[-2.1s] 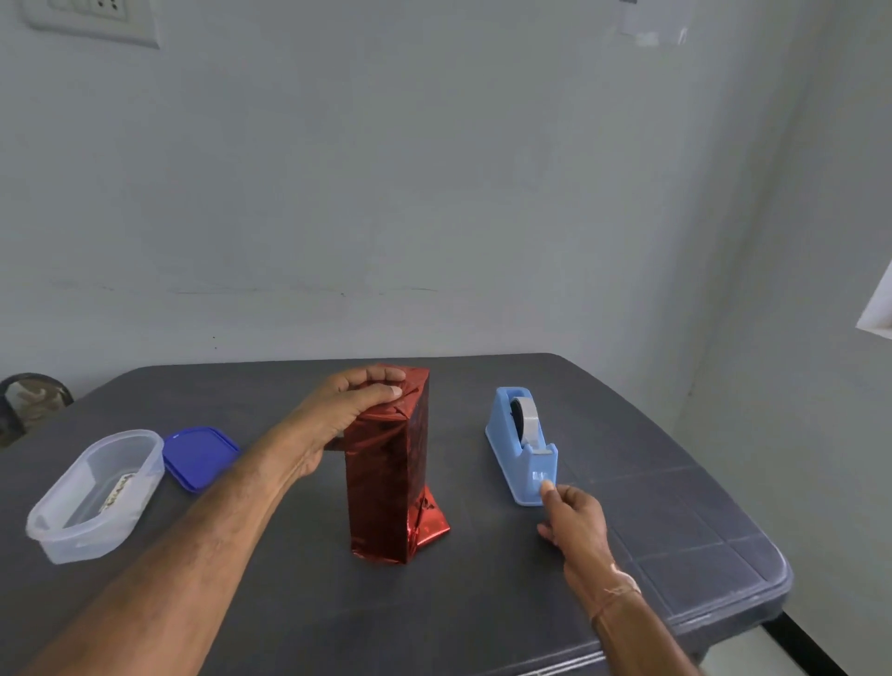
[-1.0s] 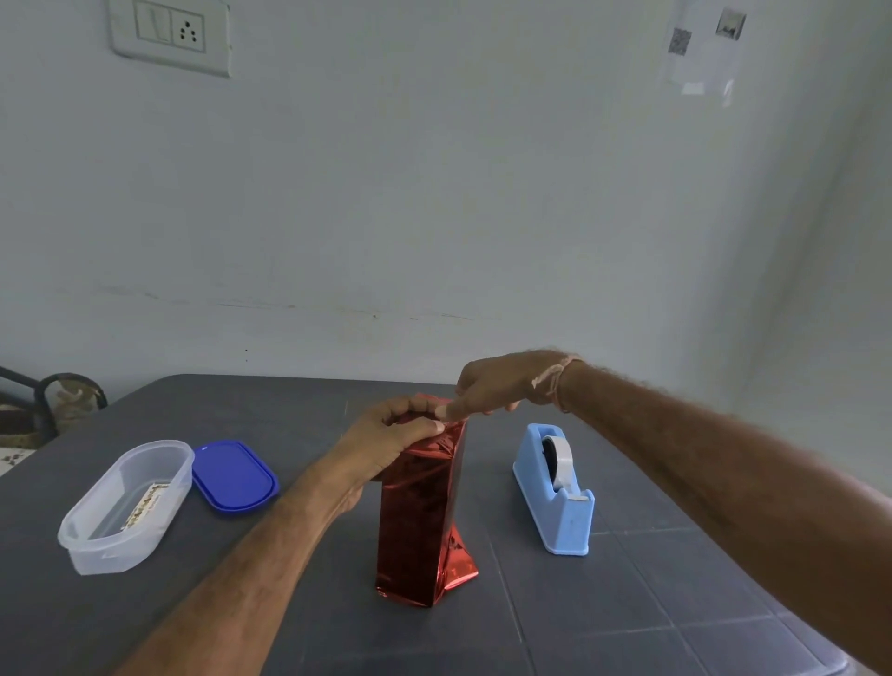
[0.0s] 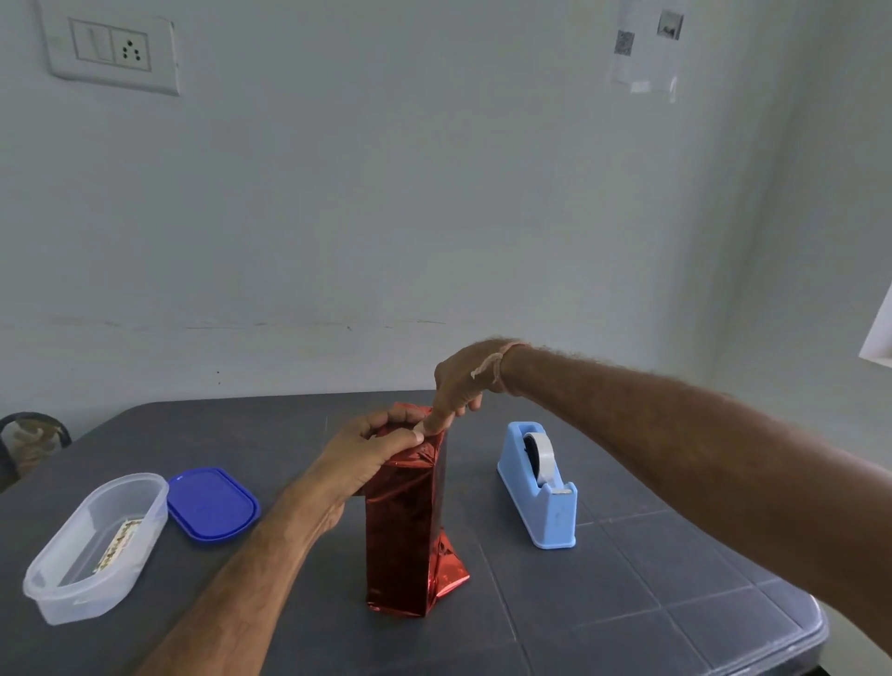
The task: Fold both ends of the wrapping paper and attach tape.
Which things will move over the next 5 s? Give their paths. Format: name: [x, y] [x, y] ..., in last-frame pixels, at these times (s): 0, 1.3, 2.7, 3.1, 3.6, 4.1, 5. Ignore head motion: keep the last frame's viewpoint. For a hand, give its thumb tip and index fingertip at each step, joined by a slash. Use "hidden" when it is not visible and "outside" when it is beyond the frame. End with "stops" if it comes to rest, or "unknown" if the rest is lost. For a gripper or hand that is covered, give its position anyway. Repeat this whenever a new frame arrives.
right hand: [424, 429]/[448, 424] [421, 432]/[446, 437] [432, 420]/[443, 443] [432, 421]/[451, 440] [436, 429]/[451, 443] [439, 431]/[451, 449] [446, 444]/[451, 471]

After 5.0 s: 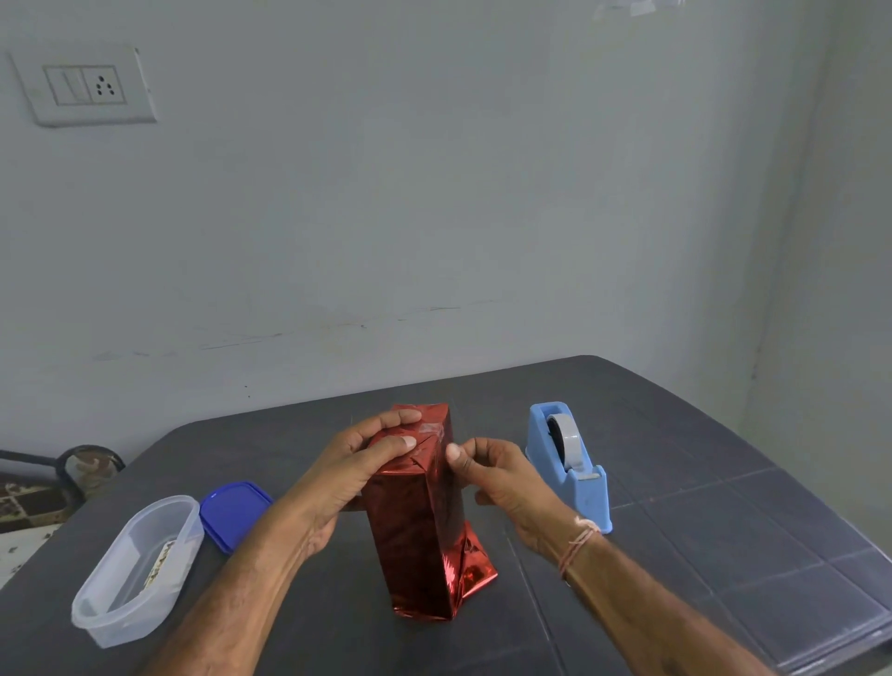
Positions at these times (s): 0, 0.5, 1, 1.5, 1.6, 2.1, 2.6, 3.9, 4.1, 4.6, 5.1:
box wrapped in red foil paper: [417, 518] [414, 519] [415, 515] [447, 505] [452, 498] [442, 520] [457, 489] [440, 514] stops
piece of clear tape: [433, 429] [429, 429] [434, 429] [443, 416] [448, 409] hidden hidden hidden hidden hidden hidden
left hand: [415, 431]/[423, 410] [413, 434]/[423, 413] [417, 431]/[429, 414] [408, 429]/[406, 394] [418, 462]/[407, 424] [413, 480]/[407, 485] [392, 499]/[407, 460] [440, 453]/[438, 428] [459, 436]/[445, 421] [448, 357]/[441, 353] [461, 415]/[456, 414]
right hand: [446, 444]/[458, 471] [439, 433]/[456, 458] [414, 521]/[445, 460] [426, 524]/[467, 465] [442, 516]/[480, 455] [467, 461]/[478, 429] [529, 438]/[471, 462] [458, 491]/[467, 442] stops

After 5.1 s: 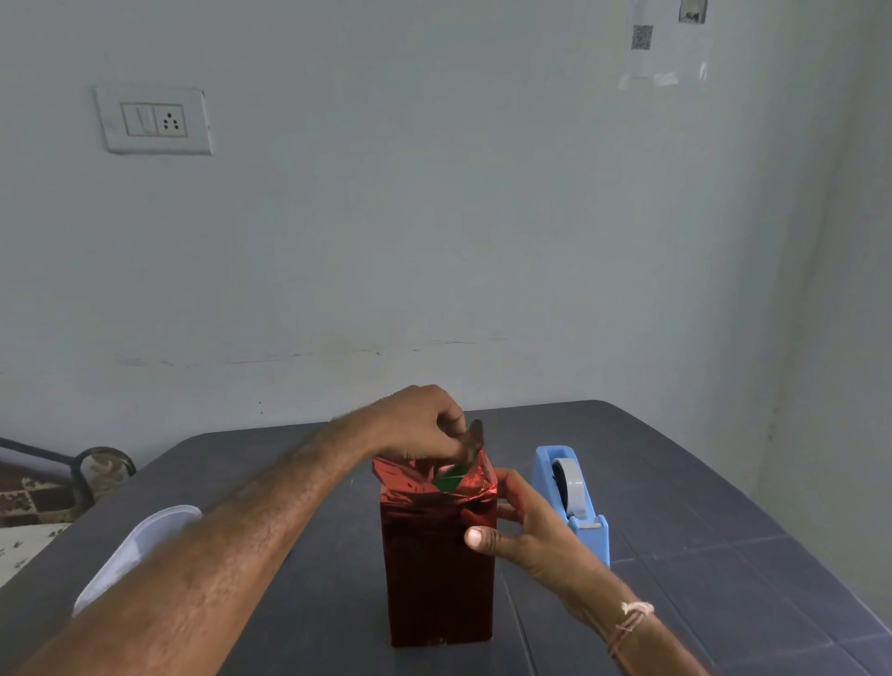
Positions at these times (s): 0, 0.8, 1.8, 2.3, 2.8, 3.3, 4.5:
left hand: [466, 452]/[462, 450] [439, 370]/[429, 352] [434, 529]/[404, 457] [435, 530]/[406, 457] [432, 528]/[401, 443] [420, 517]/[388, 446] [395, 445]/[404, 480]
right hand: [457, 533]/[473, 478] [459, 528]/[474, 478] [373, 441]/[370, 404] [371, 437]/[373, 393] [481, 384]/[482, 362] [467, 501]/[468, 443] [469, 444]/[458, 468]

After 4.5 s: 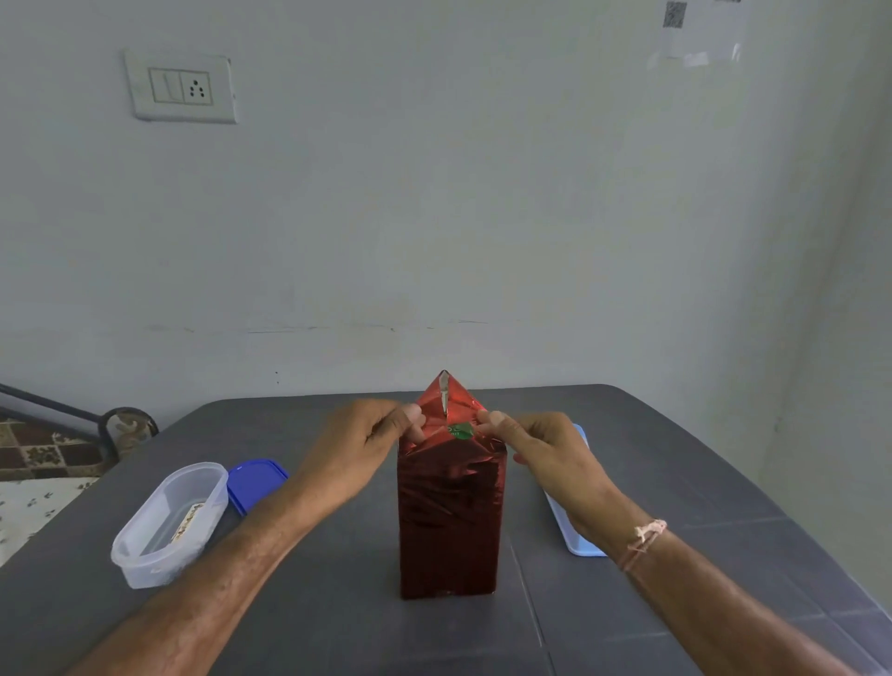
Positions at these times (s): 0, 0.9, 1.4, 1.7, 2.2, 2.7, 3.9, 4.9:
left hand: [417, 407]/[423, 442] [444, 447]/[445, 411] [446, 445]/[452, 406] [455, 448]/[458, 410] [458, 453]/[454, 415] [457, 456]/[456, 419] [457, 457]/[455, 419] [463, 454]/[455, 419]
right hand: [488, 409]/[474, 434] [464, 456]/[470, 434] [463, 456]/[470, 433] [464, 458]/[471, 435] [464, 462]/[465, 430] [597, 465]/[607, 473] [588, 478]/[588, 483] [597, 502]/[618, 488]

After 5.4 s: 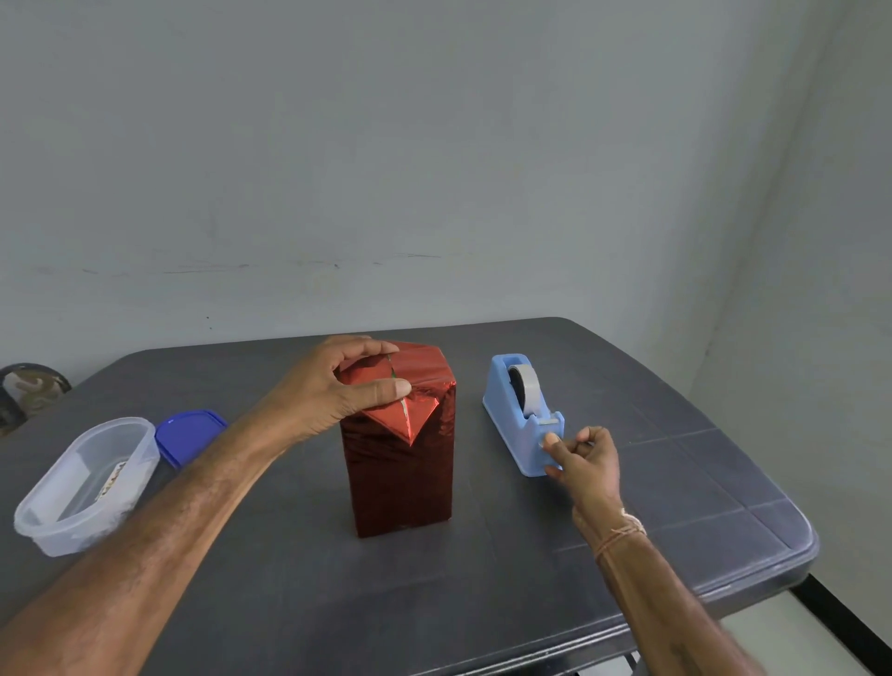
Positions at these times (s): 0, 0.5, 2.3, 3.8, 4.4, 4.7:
piece of clear tape: [545, 435] [542, 458] [383, 373] [385, 368] hidden hidden
left hand: [403, 389]/[402, 351] [415, 388]/[405, 351] [410, 384]/[396, 348] [408, 384]/[397, 347] [371, 363]/[370, 350] [378, 414]/[365, 380]
right hand: [546, 442]/[574, 444] [543, 463]/[569, 461] [384, 361]/[388, 332] [365, 358]/[399, 336] [432, 362]/[431, 357] [433, 406]/[431, 367]

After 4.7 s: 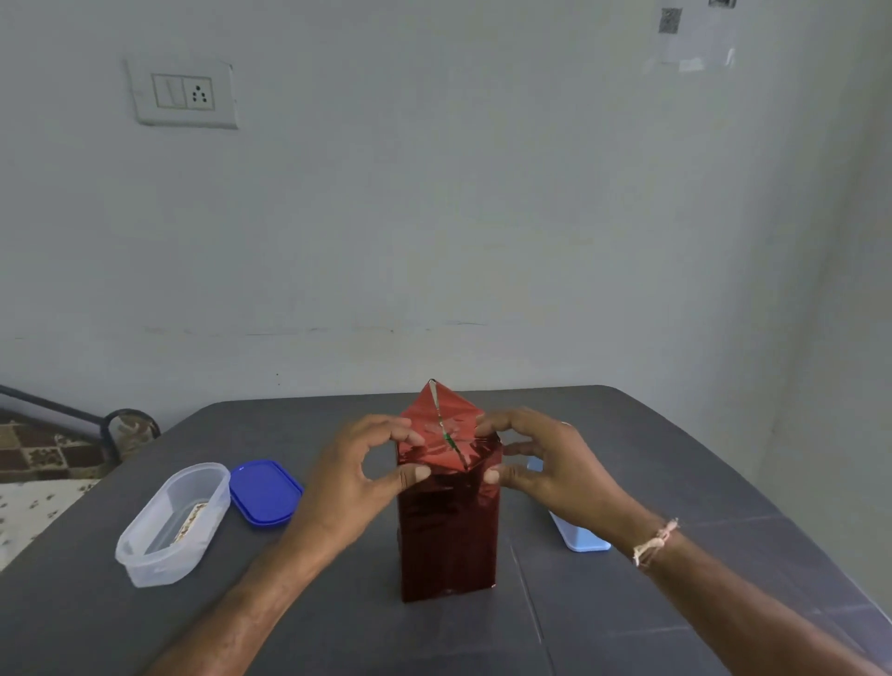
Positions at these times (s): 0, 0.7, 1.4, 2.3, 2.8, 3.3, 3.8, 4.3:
left hand: [432, 473]/[422, 441] [426, 436]/[413, 441] [421, 433]/[420, 419] [426, 422]/[425, 424] [426, 426]/[427, 423] [428, 437]/[453, 425] [450, 419]/[441, 426] [452, 427]/[442, 430]
right hand: [482, 469]/[481, 432] [479, 435]/[489, 432] [474, 423]/[478, 427] [474, 414]/[476, 425] [468, 416]/[471, 426] [467, 425]/[463, 420] stops

